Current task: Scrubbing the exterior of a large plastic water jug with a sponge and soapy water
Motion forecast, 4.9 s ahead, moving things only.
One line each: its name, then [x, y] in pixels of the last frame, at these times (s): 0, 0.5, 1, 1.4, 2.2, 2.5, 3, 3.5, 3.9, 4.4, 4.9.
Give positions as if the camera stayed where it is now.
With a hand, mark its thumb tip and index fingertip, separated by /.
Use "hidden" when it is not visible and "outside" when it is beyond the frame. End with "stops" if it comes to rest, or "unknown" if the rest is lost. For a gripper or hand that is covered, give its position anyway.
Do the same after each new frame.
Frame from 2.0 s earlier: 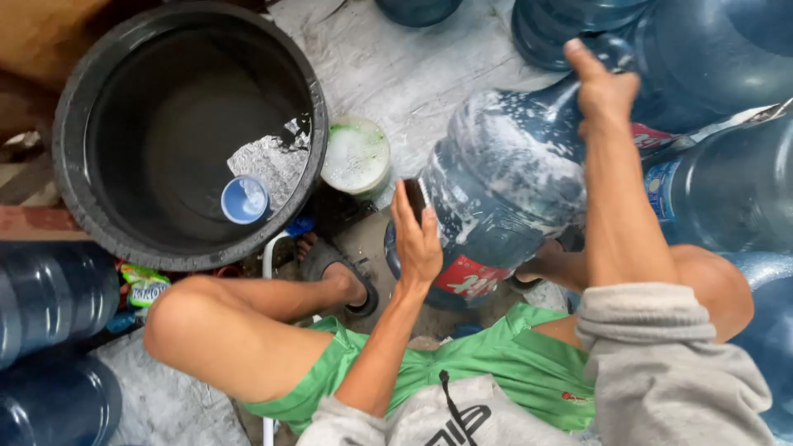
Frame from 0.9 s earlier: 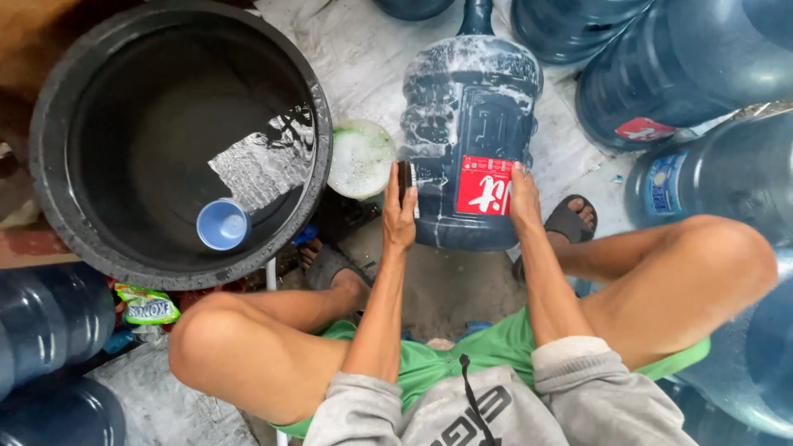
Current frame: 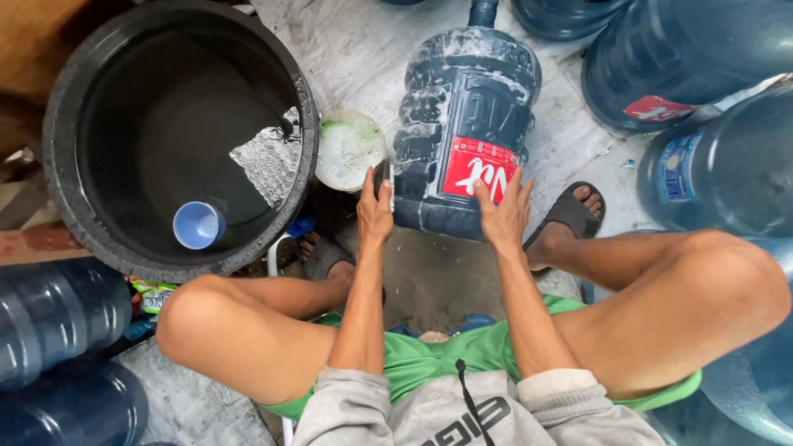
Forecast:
blue water jug with red Vit label: [465, 130] [461, 127] [463, 127] [454, 124] stops
dark scrubbing sponge: [379, 177] [354, 157] [387, 182] [429, 215] [448, 197] [466, 185] [448, 186] [505, 125] [436, 126] [431, 123] [455, 168]
left hand: [386, 183]/[370, 167] [363, 164]/[342, 148] [445, 204]/[420, 177] [439, 215]/[422, 187] [466, 206]/[448, 174] [458, 194]/[458, 147] [398, 184]/[402, 163] [413, 185]/[411, 165] [417, 190]/[414, 165] [411, 193]/[405, 165] [411, 194]/[406, 168]
right hand: [476, 182]/[519, 168] [452, 179]/[507, 152] [472, 174]/[508, 154] [468, 175]/[506, 157] [469, 177]/[501, 155] [450, 224]/[483, 160] [440, 204]/[461, 172] [488, 127]/[513, 124] [419, 137]/[441, 114] [407, 132]/[432, 116] [438, 175]/[459, 160]

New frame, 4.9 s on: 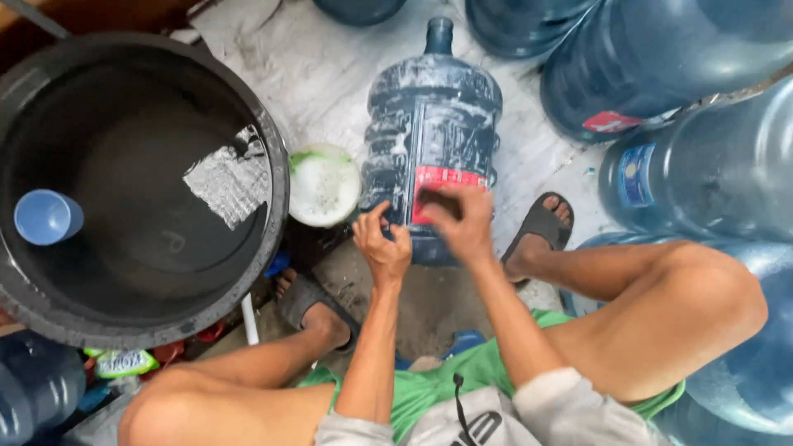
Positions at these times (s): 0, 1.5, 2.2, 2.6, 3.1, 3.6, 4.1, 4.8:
dark scrubbing sponge: [439, 202] [410, 114] [497, 184] [474, 200] [436, 226] [335, 189] [338, 191] hidden
left hand: [396, 231]/[389, 205] [429, 224]/[403, 188] [428, 224]/[401, 187] [413, 226]/[401, 193] [441, 229]/[423, 200] [320, 196]/[311, 196] [391, 217]/[379, 196] [390, 219]/[381, 197]
right hand: [422, 210]/[442, 193] [395, 134]/[411, 105] [482, 182]/[496, 189] [456, 201]/[480, 191] [411, 239]/[427, 205] [480, 196]/[487, 180] [493, 193]/[488, 183] [489, 186]/[487, 185]

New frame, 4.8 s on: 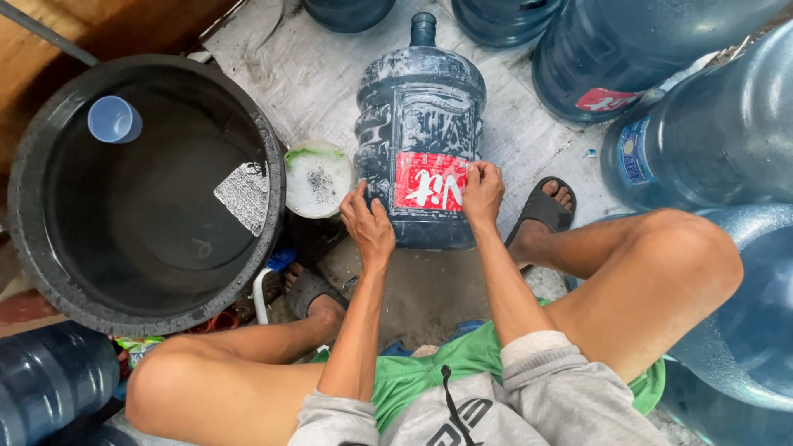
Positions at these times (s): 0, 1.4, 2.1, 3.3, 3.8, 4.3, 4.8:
right hand: [472, 168]/[471, 168] [474, 197]/[475, 183] [469, 189]/[470, 188] [479, 195]/[475, 195] [490, 195]/[485, 188] [469, 214]/[474, 207] [464, 214]/[466, 208]

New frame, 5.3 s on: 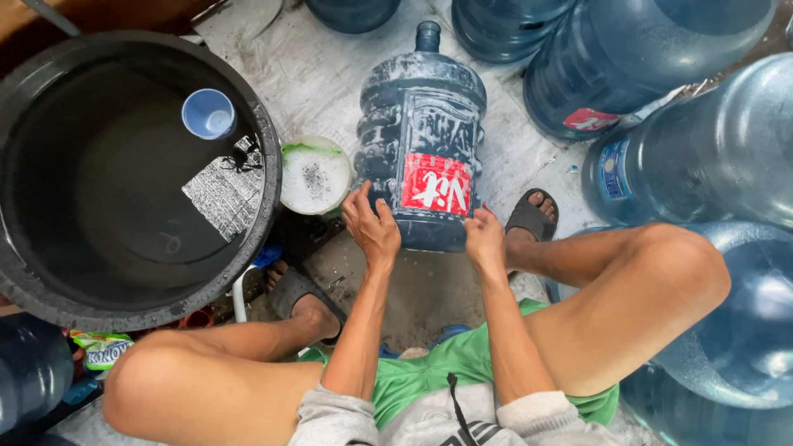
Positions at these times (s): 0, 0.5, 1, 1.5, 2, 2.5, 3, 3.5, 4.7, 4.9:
left hand: [380, 205]/[369, 184] [376, 204]/[366, 183] [381, 205]/[369, 184] [375, 205]/[364, 184] [377, 205]/[366, 185] [373, 205]/[362, 185] [373, 207]/[362, 185] [373, 205]/[364, 186] [376, 205]/[364, 187] [361, 199]/[347, 191]
right hand: [467, 221]/[475, 214] [457, 213]/[461, 215] [463, 214]/[468, 217] [455, 209]/[461, 217] [460, 212]/[466, 217] [456, 211]/[463, 213] [461, 206]/[463, 218] [480, 202]/[517, 189] [473, 190]/[467, 201] [465, 206]/[478, 200]

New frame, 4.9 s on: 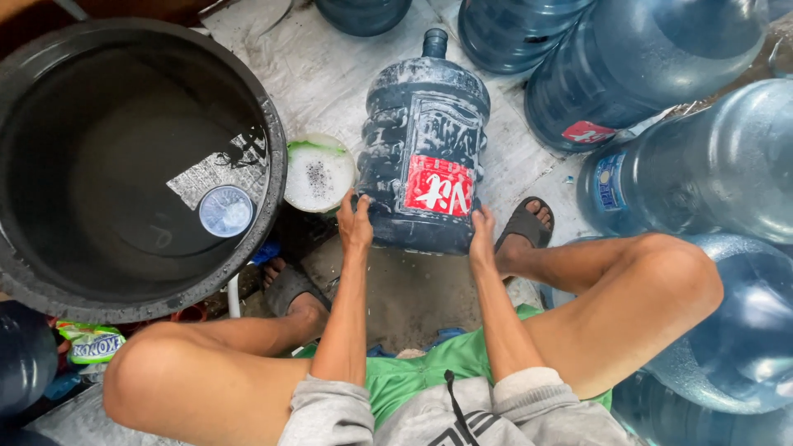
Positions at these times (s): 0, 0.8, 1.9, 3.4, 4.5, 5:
blue water jug with red Vit label: [424, 155] [452, 158] [439, 223] [424, 229] stops
left hand: [365, 198]/[351, 190] [375, 171]/[373, 166] [310, 253]/[322, 255] [466, 184]/[461, 184] [462, 196]/[460, 191] [464, 194]/[465, 185]
right hand: [470, 208]/[481, 204] [507, 194]/[525, 202] [511, 174]/[518, 159] [486, 172]/[504, 155] stops

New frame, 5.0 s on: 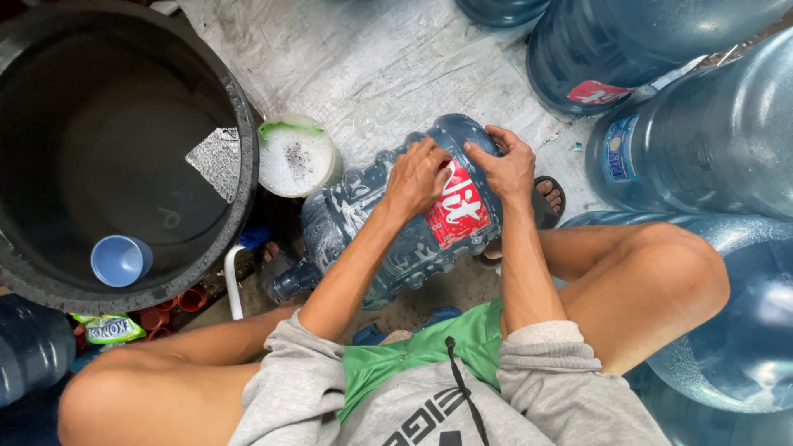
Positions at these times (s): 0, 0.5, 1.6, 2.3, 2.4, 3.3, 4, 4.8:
left hand: [445, 173]/[445, 163] [465, 192]/[467, 167] [453, 182]/[441, 164] [436, 196]/[418, 177] [430, 200]/[412, 183] [455, 238]/[437, 183] [486, 230]/[475, 180] [454, 206]/[450, 169]

